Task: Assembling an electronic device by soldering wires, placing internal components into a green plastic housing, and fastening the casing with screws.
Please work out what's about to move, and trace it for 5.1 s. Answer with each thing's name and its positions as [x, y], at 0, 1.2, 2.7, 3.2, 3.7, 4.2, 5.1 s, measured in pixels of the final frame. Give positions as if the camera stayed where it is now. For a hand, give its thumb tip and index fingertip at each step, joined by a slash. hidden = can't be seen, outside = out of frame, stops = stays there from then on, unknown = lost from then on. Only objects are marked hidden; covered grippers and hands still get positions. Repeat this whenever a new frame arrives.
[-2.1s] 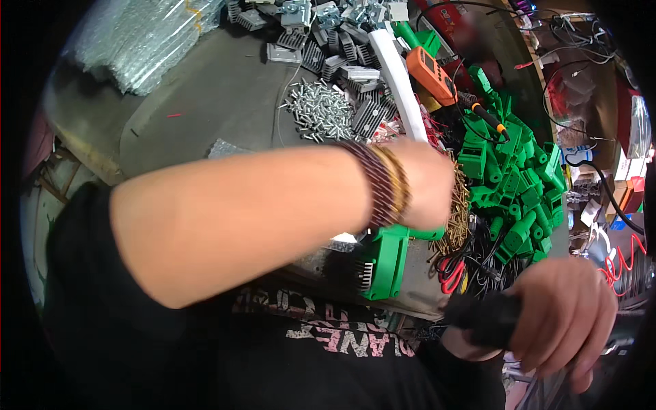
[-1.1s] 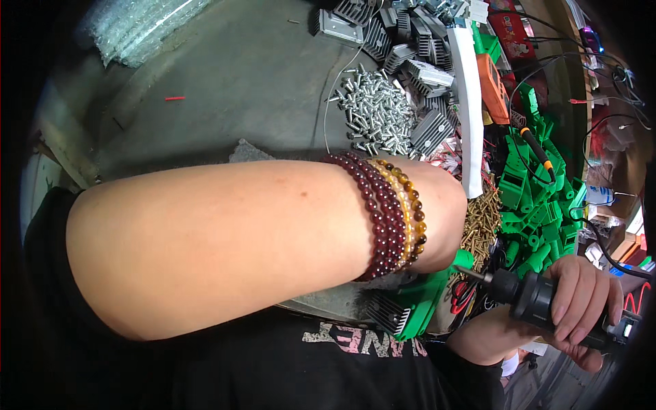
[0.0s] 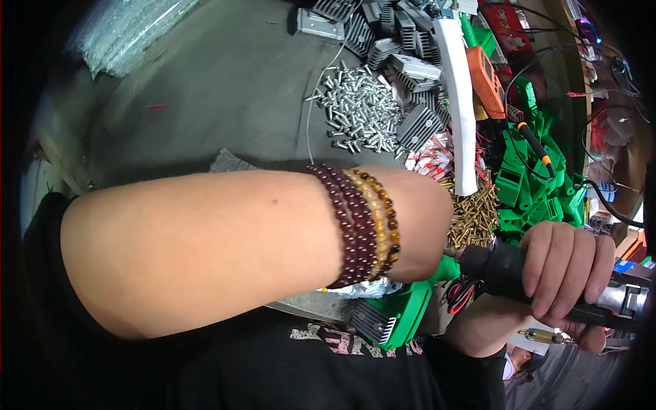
green plastic device with bubble-wrapped plate: [413, 295] [408, 289] [378, 255] [367, 243] [365, 217] stops
black electric screwdriver: [554, 284] [566, 303] [499, 282] stops
yellow and black needle-nose pliers: hidden hidden [485, 311] [489, 308] [481, 314] [483, 319] [520, 349]
left hand: [417, 266]/[402, 241] [416, 261]/[399, 244] [320, 280]/[397, 229] [332, 283]/[407, 230] [435, 317]/[443, 307] [464, 280]/[462, 269] [527, 358]/[526, 339]
right hand: [573, 366]/[593, 294] [592, 335]/[589, 289] [507, 324]/[493, 316] [518, 327]/[501, 327] [490, 346]/[480, 338] [496, 349]/[483, 346] [491, 389]/[486, 363]

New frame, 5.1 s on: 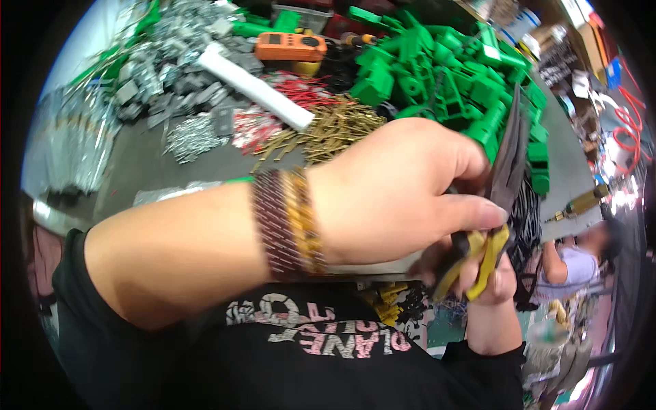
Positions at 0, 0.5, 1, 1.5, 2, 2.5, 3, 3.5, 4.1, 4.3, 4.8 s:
green plastic device with bubble-wrapped plate: [231, 183] [238, 207] [213, 200] [205, 202] [194, 202] [197, 203] [252, 199] [235, 206] [238, 218] [245, 214] [257, 203]
yellow and black needle-nose pliers: [492, 215] [329, 261] [348, 198] [379, 194] [416, 165] [300, 239] [351, 250] [354, 238] [358, 230] [354, 230] [345, 220]
left hand: [473, 209]/[458, 189] [260, 176]/[252, 184] [236, 172]/[244, 175] [233, 171]/[239, 174] [229, 169]/[233, 171] [231, 168]/[234, 170] [225, 235]/[252, 172] [207, 219]/[228, 170] [206, 235]/[233, 178] [209, 223]/[235, 181] [234, 210]/[244, 180]
right hand: [498, 296]/[449, 262] [419, 297]/[384, 228] [392, 265]/[386, 202] [459, 261]/[437, 195] [443, 243]/[430, 205] [384, 269]/[376, 228] [389, 286]/[399, 243] [364, 277]/[376, 240] [365, 272]/[380, 237] [367, 273]/[383, 237] [361, 266]/[378, 228]

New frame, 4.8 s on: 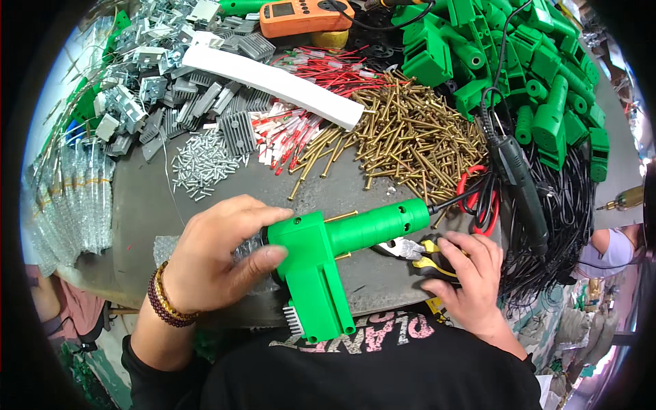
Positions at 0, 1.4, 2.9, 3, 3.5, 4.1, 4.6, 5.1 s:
green plastic device with bubble-wrapped plate: [305, 249] [302, 243] [324, 234] [328, 233] [334, 231] [314, 230] [329, 246] [331, 244]
black electric screwdriver: [521, 187] hidden outside outside outside outside outside outside
yellow and black needle-nose pliers: [418, 253] [409, 267] stops
left hand: [276, 259]/[281, 218] [273, 274]/[277, 205] [286, 260]/[290, 202] [284, 259]/[288, 204] [286, 258]/[291, 201] [322, 285]/[317, 277] [294, 278]/[316, 227] [298, 285]/[311, 221]

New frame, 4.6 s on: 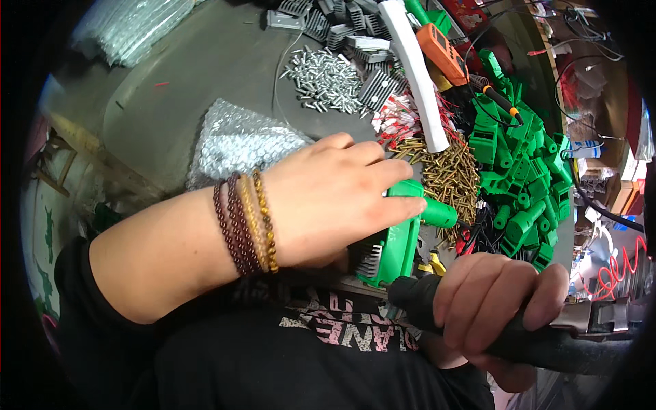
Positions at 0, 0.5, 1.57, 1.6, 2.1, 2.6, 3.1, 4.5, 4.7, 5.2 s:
green plastic device with bubble-wrapped plate: [402, 220] [402, 220] [416, 205] [414, 206] [421, 207] [402, 212] [399, 211] [405, 218] [411, 214] [396, 217]
black electric screwdriver: [512, 330] [515, 314] [479, 250] [478, 250] [474, 257] [474, 257] [474, 257] [474, 257] [474, 257] [485, 238]
left hand: [335, 236]/[412, 201] [333, 245]/[404, 195] [389, 242]/[421, 167] [389, 244]/[419, 166] [414, 269]/[420, 171] [380, 281]/[421, 188] [388, 268]/[414, 176] [361, 306]/[404, 178] [375, 306]/[406, 178] [357, 292]/[386, 169]
right hand: [492, 388]/[536, 318] [524, 392]/[548, 301] [490, 254]/[509, 245] [486, 253]/[507, 244] [379, 263]/[401, 202] [356, 274]/[388, 207] [340, 264]/[393, 217] [410, 218]/[422, 203] [412, 224]/[421, 209] [470, 259]/[494, 247]

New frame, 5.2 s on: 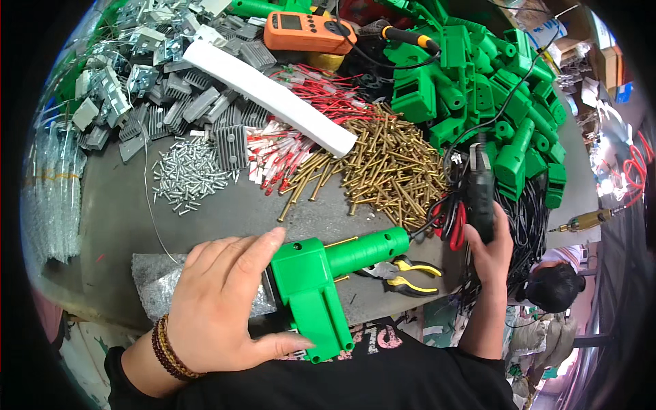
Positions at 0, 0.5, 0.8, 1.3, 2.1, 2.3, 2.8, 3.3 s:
black electric screwdriver: [481, 200] [509, 266] [334, 329] [254, 213] [510, 178] [462, 199] stops
left hand: [306, 348]/[274, 233] [311, 340]/[279, 228] [318, 341]/[280, 227] [322, 341]/[279, 220] [312, 365]/[296, 236] [310, 358]/[291, 228] [312, 361]/[289, 228] [315, 359]/[290, 229]
right hand: [472, 228]/[497, 204] [587, 304]/[606, 138] [443, 399]/outside [408, 219]/outside [491, 182]/[506, 161] [446, 205]/[458, 180] [344, 261]/[346, 241] [344, 266]/[353, 250]

